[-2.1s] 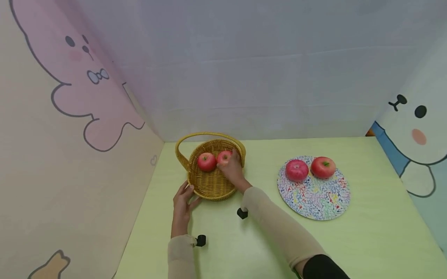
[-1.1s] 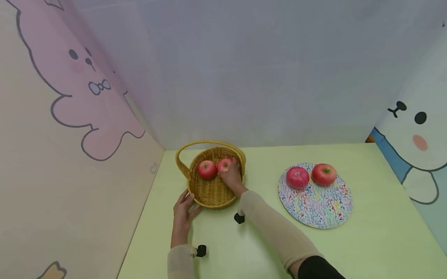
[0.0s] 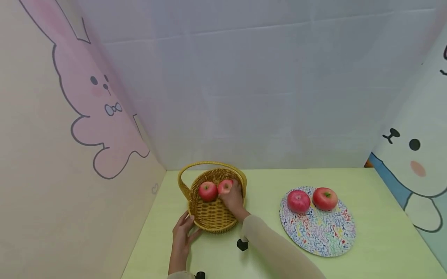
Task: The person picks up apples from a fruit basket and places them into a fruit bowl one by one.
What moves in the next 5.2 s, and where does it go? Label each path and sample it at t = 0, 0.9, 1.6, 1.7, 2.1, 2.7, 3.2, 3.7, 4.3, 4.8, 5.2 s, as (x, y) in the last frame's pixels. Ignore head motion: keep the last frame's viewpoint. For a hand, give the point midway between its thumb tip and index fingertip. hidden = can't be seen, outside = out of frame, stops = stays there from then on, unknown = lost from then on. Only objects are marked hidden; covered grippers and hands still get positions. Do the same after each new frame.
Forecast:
red apple: (226, 188) (223, 190) (227, 198) (229, 199) (236, 203) (262, 206) (289, 208) (301, 211) (306, 211) (316, 218) (324, 222)
right hand: (225, 186) (222, 188) (223, 196) (225, 197) (232, 202) (259, 205) (286, 207) (298, 208) (303, 209) (314, 215) (321, 220)

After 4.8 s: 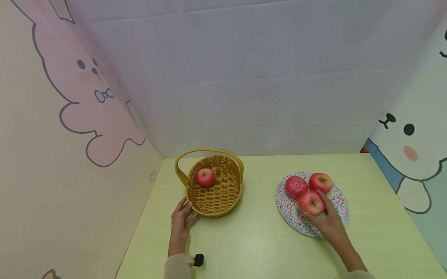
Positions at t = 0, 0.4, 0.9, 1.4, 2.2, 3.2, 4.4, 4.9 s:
red apple: (312, 204) (319, 208) stops
right hand: (309, 201) (316, 205) (321, 206) (323, 204) (326, 198) (294, 198) (242, 197) (227, 193)

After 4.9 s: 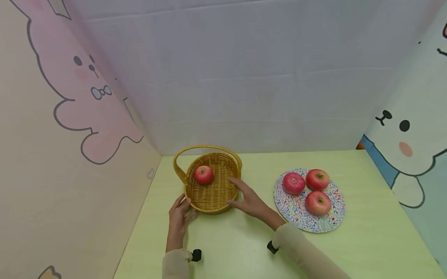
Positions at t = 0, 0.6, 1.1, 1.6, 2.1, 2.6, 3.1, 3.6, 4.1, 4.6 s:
right hand: (226, 189) (216, 180) (211, 176) (210, 175) (209, 174) (207, 174) stops

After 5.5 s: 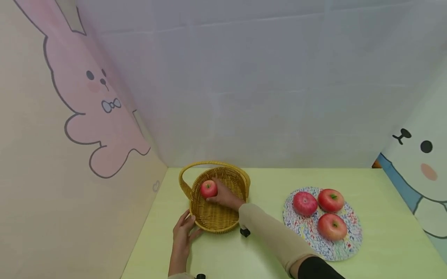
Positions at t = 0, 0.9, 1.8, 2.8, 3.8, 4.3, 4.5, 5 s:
red apple: (209, 189) (209, 190) (213, 191) (236, 201) (279, 211) (297, 220) (299, 222) (302, 227)
right hand: (208, 188) (206, 190) (210, 191) (233, 202) (277, 210) (294, 218) (297, 221) (300, 225)

